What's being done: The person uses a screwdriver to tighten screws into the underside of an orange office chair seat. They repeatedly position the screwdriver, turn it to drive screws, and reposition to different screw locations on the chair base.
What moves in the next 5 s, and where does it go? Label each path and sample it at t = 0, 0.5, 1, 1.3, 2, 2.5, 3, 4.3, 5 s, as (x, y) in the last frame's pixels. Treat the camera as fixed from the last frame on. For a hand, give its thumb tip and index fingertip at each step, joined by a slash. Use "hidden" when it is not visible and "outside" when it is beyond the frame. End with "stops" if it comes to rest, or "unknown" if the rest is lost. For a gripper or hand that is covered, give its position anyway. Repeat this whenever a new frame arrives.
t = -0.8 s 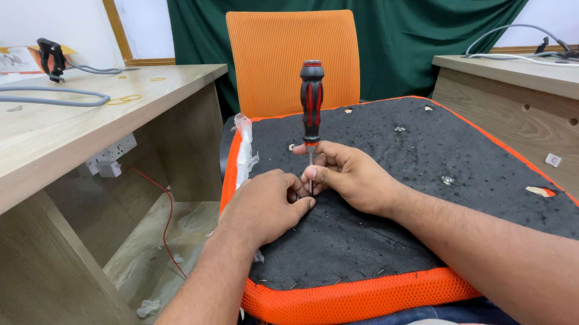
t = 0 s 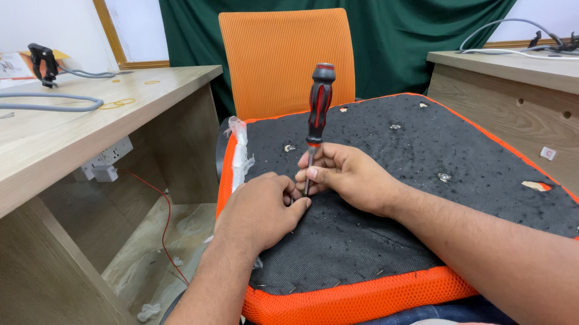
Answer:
red and black screwdriver: (317, 124) (306, 128) (305, 128) (324, 120) (349, 115) (353, 114) (354, 116) (314, 145) (314, 149)
small dark metal screw: hidden hidden (307, 202) hidden hidden hidden (327, 199) hidden (314, 182)
left hand: (306, 205)/(292, 204) (307, 205)/(293, 204) (306, 209)/(293, 207) (300, 208)/(292, 204) (309, 205)/(289, 203) (314, 204)/(314, 195) (333, 203)/(324, 198) (319, 183)/(316, 162) (318, 189)/(309, 161)
right hand: (311, 170)/(302, 165) (305, 175)/(295, 174) (308, 174)/(302, 169) (312, 165)/(307, 156) (326, 152)/(321, 146) (334, 143)/(330, 139) (336, 145)/(330, 143) (327, 188)/(329, 178) (324, 182)/(337, 179)

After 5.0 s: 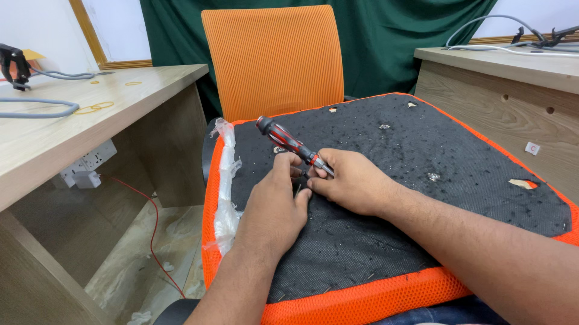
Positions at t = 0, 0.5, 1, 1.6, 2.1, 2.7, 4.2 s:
red and black screwdriver: (300, 150) (312, 144) (295, 156) (303, 137) (303, 137) (327, 118) (311, 118)
small dark metal screw: (301, 183) hidden hidden (289, 203) (289, 197) (289, 189) (291, 197)
left hand: (306, 191)/(296, 163) (291, 204)/(300, 192) (291, 200)/(291, 196) (292, 217)/(289, 205) (297, 212)/(287, 212) (293, 194)/(290, 184) (291, 204)/(288, 202)
right hand: (312, 183)/(324, 180) (325, 167)/(333, 163) (308, 172)/(323, 170) (315, 151)/(320, 147) (320, 148)/(321, 141) (316, 138)/(308, 131) (305, 148)/(299, 135)

